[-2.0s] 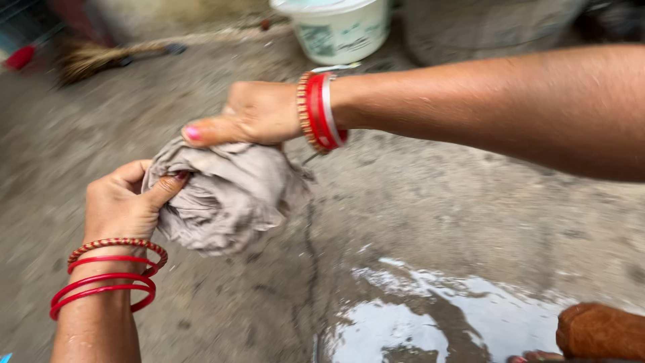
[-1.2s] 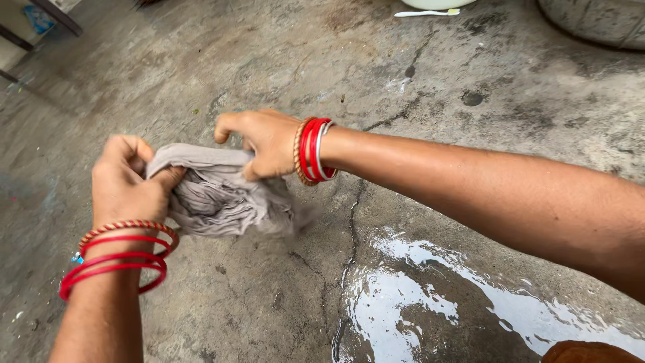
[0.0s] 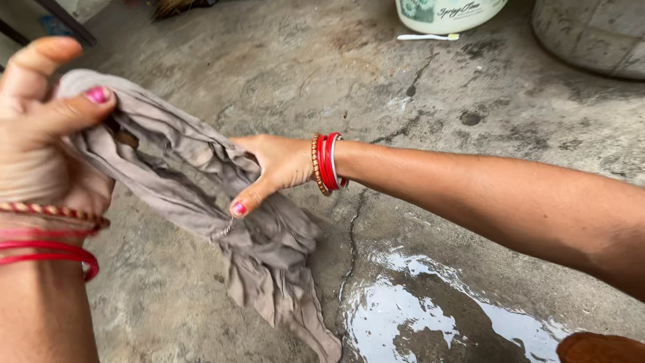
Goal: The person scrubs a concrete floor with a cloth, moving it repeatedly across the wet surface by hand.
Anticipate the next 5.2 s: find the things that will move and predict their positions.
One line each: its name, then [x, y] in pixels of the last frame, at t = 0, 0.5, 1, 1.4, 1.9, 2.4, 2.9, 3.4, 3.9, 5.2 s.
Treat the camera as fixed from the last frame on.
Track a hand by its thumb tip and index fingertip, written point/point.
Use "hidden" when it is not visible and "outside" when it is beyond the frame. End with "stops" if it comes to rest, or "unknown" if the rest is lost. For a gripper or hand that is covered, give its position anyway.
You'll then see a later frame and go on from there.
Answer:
grey-beige cloth: [237, 212] [289, 222] [222, 156] [211, 177] [257, 221] [275, 224] [286, 258] [233, 173] [259, 181] [263, 181]
left hand: [105, 98]/[68, 49] [227, 155]/[168, 103] [295, 186]/[215, 195] [163, 176]/[106, 146] [218, 179]/[178, 112] [246, 201]/[207, 153] [234, 234]/[252, 183] [226, 184]/[205, 137] [264, 217]/[238, 186] [236, 202]/[212, 194]
right hand: [237, 216]/[202, 148] [252, 164]/[240, 146] [144, 28]/[143, 17] [295, 97]/[305, 69] [232, 190]/[178, 110] [255, 174]/[208, 130] [265, 229]/[254, 213] [244, 148]/[203, 121] [273, 208]/[241, 183] [276, 190]/[259, 176]

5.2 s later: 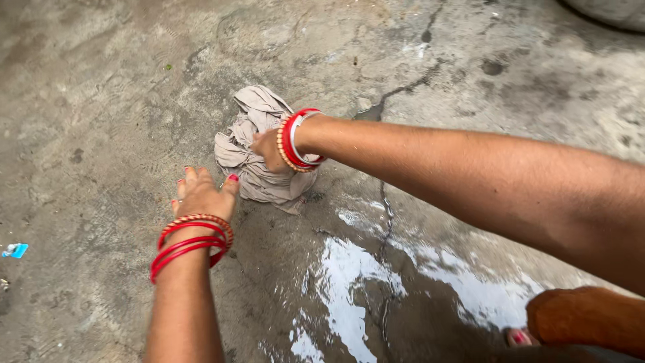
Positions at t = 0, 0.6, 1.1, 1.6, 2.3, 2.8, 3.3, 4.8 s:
grey-beige cloth: [260, 151] [262, 149] [264, 154] [264, 153] [262, 129] [245, 112] [242, 92] [217, 152]
left hand: [235, 178]/[199, 168] [244, 147]/[205, 138] [276, 163]/[255, 171] [280, 163]/[258, 173] [251, 150]/[237, 138] [220, 144]/[192, 134] [226, 138]/[195, 130] [182, 154]/[156, 150]
right hand: [279, 162]/[254, 146] [245, 175]/[245, 129] [273, 191]/[259, 155] [269, 194]/[260, 155] [253, 165]/[254, 123] [248, 138]/[237, 101] [233, 108]/[243, 66] [215, 215]/[205, 177]

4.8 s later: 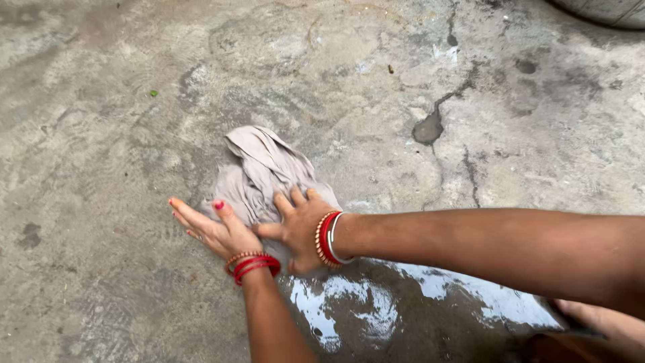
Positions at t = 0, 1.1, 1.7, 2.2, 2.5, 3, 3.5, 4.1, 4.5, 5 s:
grey-beige cloth: [268, 187] [202, 108] [170, 164] [153, 154] [147, 122] [154, 155] [235, 285] [162, 136] [146, 130] [146, 132]
left hand: [216, 198]/[166, 201] [163, 161]/[120, 165] [163, 166]/[120, 168] [154, 162]/[105, 170] [162, 155]/[110, 163] [143, 170]/[99, 177] [105, 184]/[58, 190] [148, 158]/[101, 164] [168, 153]/[119, 152] [173, 164]/[126, 164]
right hand: [288, 269]/[252, 223] [189, 123]/[189, 84] [197, 204]/[160, 189] [170, 181]/[138, 162] [139, 141]/[129, 108] [178, 197]/[138, 177] [293, 310]/[241, 325] [165, 167]/[154, 136] [154, 156]/[134, 130] [156, 163]/[138, 134]

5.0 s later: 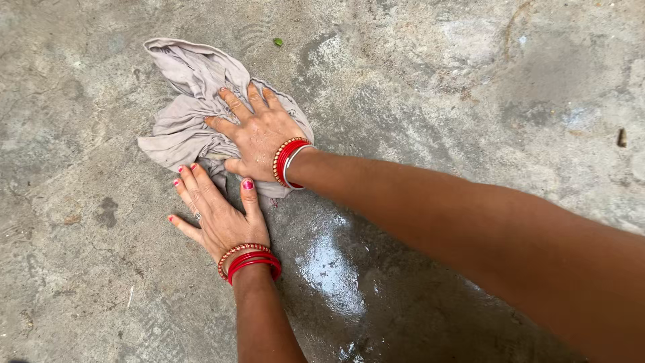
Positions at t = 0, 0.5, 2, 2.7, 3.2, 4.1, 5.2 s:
grey-beige cloth: [220, 116] [221, 105] [254, 162] [226, 47] outside [317, 100] outside
left hand: [248, 177]/[191, 164] [259, 170]/[203, 158] [269, 160]/[246, 134] [265, 58]/[205, 28] [278, 51]/[219, 17] [250, 34]/[195, 8] outside
right hand: [227, 166]/[210, 117] [235, 161]/[212, 108] [285, 236]/[268, 182] [263, 80]/[218, 44] [244, 12]/outside [364, 155]/[323, 122] [291, 7]/outside

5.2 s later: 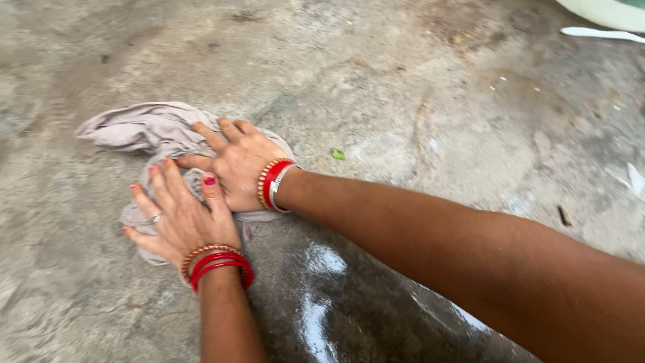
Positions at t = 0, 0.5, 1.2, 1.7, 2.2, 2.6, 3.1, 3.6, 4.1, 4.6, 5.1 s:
grey-beige cloth: [192, 166] [196, 168] [215, 165] [232, 165] [260, 169] [259, 163] [215, 138] [220, 44] [200, 34] [185, 88] [202, 36]
left hand: [212, 173]/[166, 159] [203, 187]/[178, 168] [177, 186]/[130, 166] [224, 202]/[180, 168] [252, 202]/[201, 166] [246, 195]/[199, 164] [208, 160]/[169, 132] [202, 95]/[148, 72] [199, 84]/[145, 69] [204, 100]/[146, 78] [214, 97]/[156, 77]
right hand: [203, 194]/[178, 157] [210, 198]/[190, 162] [207, 207]/[213, 143] [221, 202]/[239, 146] [254, 207]/[273, 149] [246, 208]/[255, 152] [232, 182]/[208, 130] [210, 64]/[236, 20] [193, 58]/[202, 11] [219, 129]/[185, 104] [205, 47]/outside

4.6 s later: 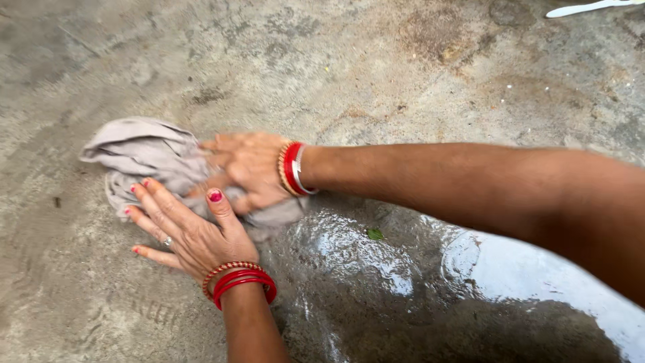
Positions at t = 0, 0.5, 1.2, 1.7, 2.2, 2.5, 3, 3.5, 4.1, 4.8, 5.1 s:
grey-beige cloth: [186, 173] [188, 106] [195, 89] [234, 157] [267, 169] [315, 142] [311, 204] [265, 74] [254, 17] outside [347, 18]
left hand: [216, 187]/[144, 181] [224, 178]/[154, 174] [236, 164]/[172, 163] [220, 171]/[162, 169] [242, 188]/[191, 178] [244, 193]/[195, 180] [226, 175]/[182, 163] [229, 86]/[185, 77] [251, 32]/[198, 36] [255, 21]/[201, 26] [225, 27]/[186, 32]
right hand: [236, 207]/[191, 190] [194, 118]/[198, 58] [203, 125]/[197, 63] [287, 228]/[241, 193] [275, 213]/[267, 163] [300, 179]/[311, 125] [378, 257]/[319, 234] [283, 95]/[258, 60] [265, 47]/[234, 14] outside [344, 54]/[358, 17]

